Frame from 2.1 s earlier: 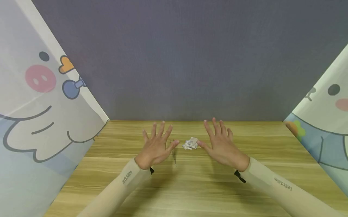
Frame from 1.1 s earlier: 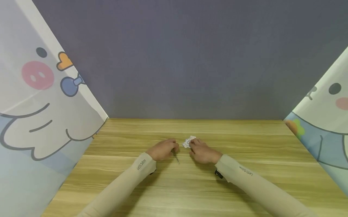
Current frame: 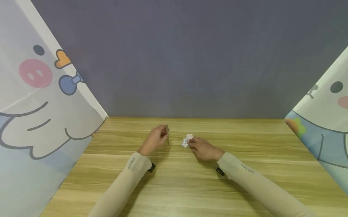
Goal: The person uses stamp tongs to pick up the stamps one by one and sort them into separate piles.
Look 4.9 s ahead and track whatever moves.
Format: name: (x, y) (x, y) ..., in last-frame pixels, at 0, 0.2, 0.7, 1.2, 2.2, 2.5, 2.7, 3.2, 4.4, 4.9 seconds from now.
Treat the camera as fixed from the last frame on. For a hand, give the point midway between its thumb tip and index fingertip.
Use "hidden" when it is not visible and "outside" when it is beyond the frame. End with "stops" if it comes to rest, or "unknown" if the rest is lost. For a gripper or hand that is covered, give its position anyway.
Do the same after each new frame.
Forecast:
metal stamp tongs: (167, 134) (168, 135) (175, 128) (179, 126) (181, 125) (181, 126) (182, 126) (172, 120) (145, 124) (146, 123)
small white stamp: hidden hidden hidden hidden hidden hidden hidden (180, 133) (152, 137) (154, 136)
left hand: (167, 137) (168, 138) (175, 129) (181, 128) (182, 127) (183, 128) (183, 128) (172, 119) (144, 124) (144, 125)

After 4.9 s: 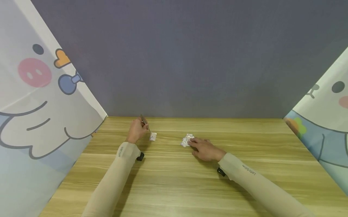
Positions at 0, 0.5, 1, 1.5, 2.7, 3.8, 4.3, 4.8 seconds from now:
metal stamp tongs: (145, 124) (150, 121) (172, 125) (179, 125) (183, 127) (174, 121) (157, 121) (147, 125)
small white stamp: hidden hidden hidden hidden hidden (183, 131) (166, 132) (154, 136)
left hand: (144, 125) (150, 122) (171, 126) (181, 127) (184, 129) (175, 121) (158, 121) (146, 126)

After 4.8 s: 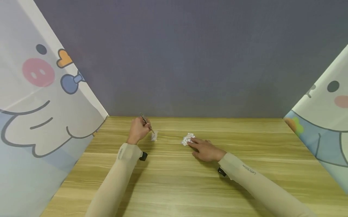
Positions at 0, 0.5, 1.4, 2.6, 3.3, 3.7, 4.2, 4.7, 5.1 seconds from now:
metal stamp tongs: (148, 124) (147, 125) (168, 124) (183, 125) (184, 126) (179, 121) (179, 118) (193, 120) (203, 124)
small white stamp: hidden hidden hidden hidden (191, 136) (188, 132) (189, 129) (203, 132) (211, 136)
left hand: (147, 125) (147, 127) (169, 127) (184, 128) (186, 127) (180, 122) (181, 118) (196, 121) (205, 125)

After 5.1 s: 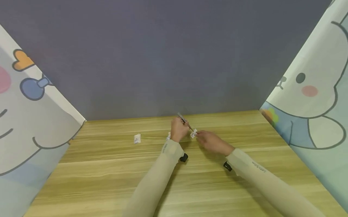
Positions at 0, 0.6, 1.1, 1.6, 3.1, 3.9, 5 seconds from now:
metal stamp tongs: (185, 122) (187, 123) (178, 120) (169, 124) (166, 124) (166, 122) (189, 121)
small white stamp: (194, 134) (197, 133) (199, 133) (204, 132) stops
small white stamp: hidden hidden hidden hidden hidden (173, 134) (197, 133)
left hand: (188, 123) (188, 124) (180, 122) (170, 125) (168, 126) (169, 124) (192, 122)
right hand: (197, 139) (197, 143) (200, 140) (179, 146) (171, 148) (174, 147) (200, 137)

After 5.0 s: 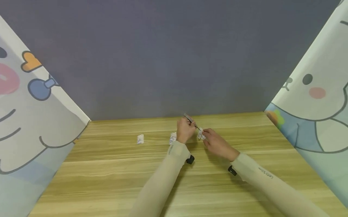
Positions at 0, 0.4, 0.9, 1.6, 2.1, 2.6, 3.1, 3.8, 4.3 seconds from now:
metal stamp tongs: (192, 122) (195, 125) (193, 124) (178, 120) (166, 122) (165, 125) (166, 127) (166, 126) (159, 123)
left hand: (195, 123) (197, 126) (195, 125) (179, 120) (168, 123) (167, 127) (168, 128) (168, 127) (161, 123)
right hand: (204, 138) (202, 143) (203, 142) (199, 141) (180, 144) (173, 149) (174, 150) (175, 150) (174, 146)

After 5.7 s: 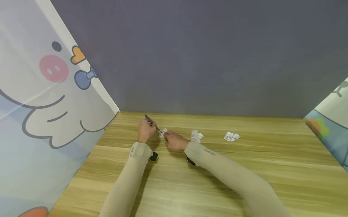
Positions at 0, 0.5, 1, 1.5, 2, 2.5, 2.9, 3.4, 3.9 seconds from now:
metal stamp tongs: (153, 123) (150, 122) (163, 119) (178, 122) (184, 122) (186, 122) (187, 123) (185, 117) (182, 117)
left hand: (154, 125) (150, 123) (164, 120) (179, 123) (186, 123) (188, 123) (188, 123) (187, 118) (183, 117)
right hand: (163, 140) (162, 140) (177, 136) (197, 141) (198, 143) (197, 144) (197, 143) (199, 140) (195, 136)

